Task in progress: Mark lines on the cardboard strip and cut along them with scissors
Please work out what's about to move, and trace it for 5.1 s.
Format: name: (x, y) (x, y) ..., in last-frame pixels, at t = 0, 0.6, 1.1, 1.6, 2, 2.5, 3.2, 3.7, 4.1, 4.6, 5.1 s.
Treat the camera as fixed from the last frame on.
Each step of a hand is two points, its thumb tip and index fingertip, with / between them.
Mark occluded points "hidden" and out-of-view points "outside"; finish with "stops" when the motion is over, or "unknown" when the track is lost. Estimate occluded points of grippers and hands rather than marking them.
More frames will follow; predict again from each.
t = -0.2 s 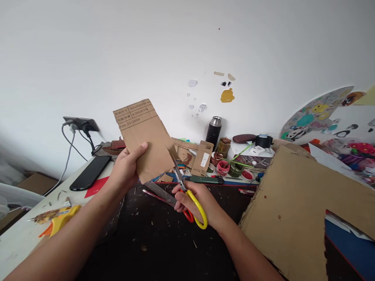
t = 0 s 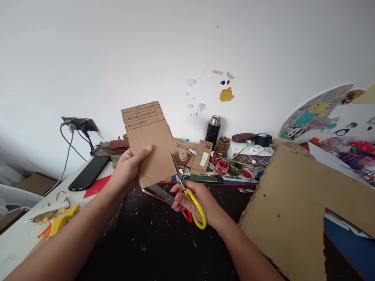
small printed cardboard piece: (149, 144) (155, 149) (155, 150) (160, 154) (160, 154) (162, 155) (161, 156) (161, 154) (162, 154) (148, 143) hidden
scissors with yellow and red handles: (186, 191) (187, 190) (188, 190) (188, 192) (188, 191) (190, 190) (189, 190) (188, 191) (187, 191) (182, 193) (202, 180)
left hand: (145, 147)/(142, 146) (150, 152)/(148, 151) (150, 154)/(148, 151) (152, 155)/(152, 154) (154, 157)/(153, 155) (155, 157)/(154, 154) (154, 157)/(153, 154) (154, 157)/(153, 155) (153, 156)/(152, 155) (140, 145)/(135, 144) unknown
right hand: (161, 193)/(159, 192) (160, 194)/(162, 188) (161, 185)/(165, 190) (160, 187)/(164, 192) (159, 188)/(167, 194) (164, 182)/(168, 193) (164, 182)/(170, 196) (163, 183)/(172, 197) (160, 186)/(167, 197) (154, 190)/(160, 196) (178, 170)/(177, 177)

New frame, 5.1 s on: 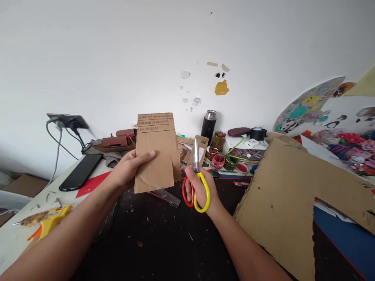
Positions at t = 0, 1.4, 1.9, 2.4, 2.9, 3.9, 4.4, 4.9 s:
small printed cardboard piece: hidden (161, 164) (162, 166) (164, 166) (140, 138) (141, 141) (146, 145) (153, 152)
scissors with yellow and red handles: (196, 175) (191, 180) (192, 181) (193, 180) (189, 181) (179, 189) (179, 188) (182, 187)
right hand: (172, 166)/(172, 173) (164, 175)/(169, 182) (164, 174)/(168, 183) (161, 177)/(170, 181) (168, 171)/(160, 175) (153, 189)/(148, 187) (156, 186)/(150, 187) (158, 180)/(159, 191)

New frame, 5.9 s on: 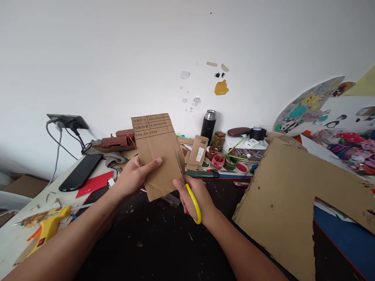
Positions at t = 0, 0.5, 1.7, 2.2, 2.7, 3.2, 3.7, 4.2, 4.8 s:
left hand: (152, 158)/(152, 155) (152, 158)/(150, 155) (151, 158)/(150, 156) (148, 153)/(149, 152) (147, 151)/(147, 150) (151, 157)/(150, 153) stops

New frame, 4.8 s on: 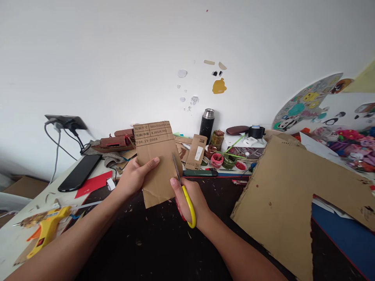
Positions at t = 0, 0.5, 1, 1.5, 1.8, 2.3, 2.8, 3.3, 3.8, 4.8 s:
left hand: (151, 157)/(148, 155) (151, 157)/(148, 155) (150, 157)/(148, 154) (149, 157)/(147, 153) (150, 157)/(148, 156) (151, 158)/(150, 155) (151, 158)/(149, 156) (152, 158)/(149, 157) (151, 158)/(149, 157) (144, 150)/(144, 149)

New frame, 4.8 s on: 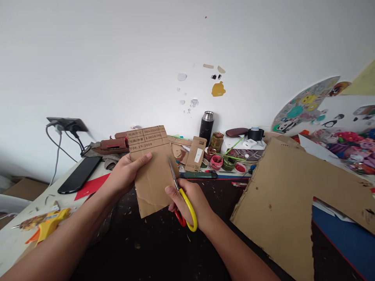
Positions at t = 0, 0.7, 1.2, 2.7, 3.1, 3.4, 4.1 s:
small printed cardboard piece: (152, 169) (155, 173) (156, 173) (156, 173) (156, 173) (156, 172) (159, 175)
left hand: (144, 152)/(144, 151) (145, 155)/(145, 154) (147, 157)/(146, 156) (147, 157)/(146, 156) (147, 157)/(147, 155) (146, 155)/(146, 154) (149, 158)/(149, 156)
right hand: (151, 185)/(156, 192) (154, 182)/(159, 192) (156, 181)/(163, 195) (158, 181)/(165, 198) (158, 181)/(166, 198) (157, 181)/(164, 197) (157, 180)/(167, 195)

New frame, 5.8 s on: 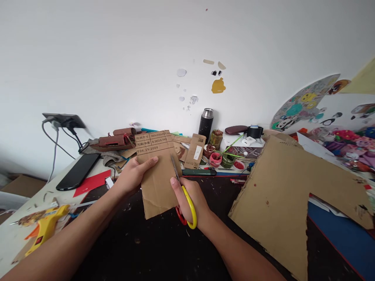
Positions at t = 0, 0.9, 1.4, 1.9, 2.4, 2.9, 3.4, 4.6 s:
small printed cardboard piece: (158, 173) (158, 172) (156, 171) (157, 172) (158, 173) (136, 151) hidden (153, 177)
scissors with yellow and red handles: (182, 188) (181, 189) (181, 188) (182, 187) (183, 187) (178, 190) (188, 179) (187, 182)
left hand: (149, 156)/(148, 154) (149, 156)/(147, 154) (148, 155)/(147, 152) (149, 156)/(147, 155) (150, 156)/(148, 154) (129, 139)/(125, 139) unknown
right hand: (159, 176)/(168, 194) (159, 177)/(166, 195) (156, 177)/(165, 192) (155, 179)/(166, 193) (156, 177)/(166, 193) (150, 184)/(160, 195) (163, 171)/(166, 180) (157, 178)/(167, 185)

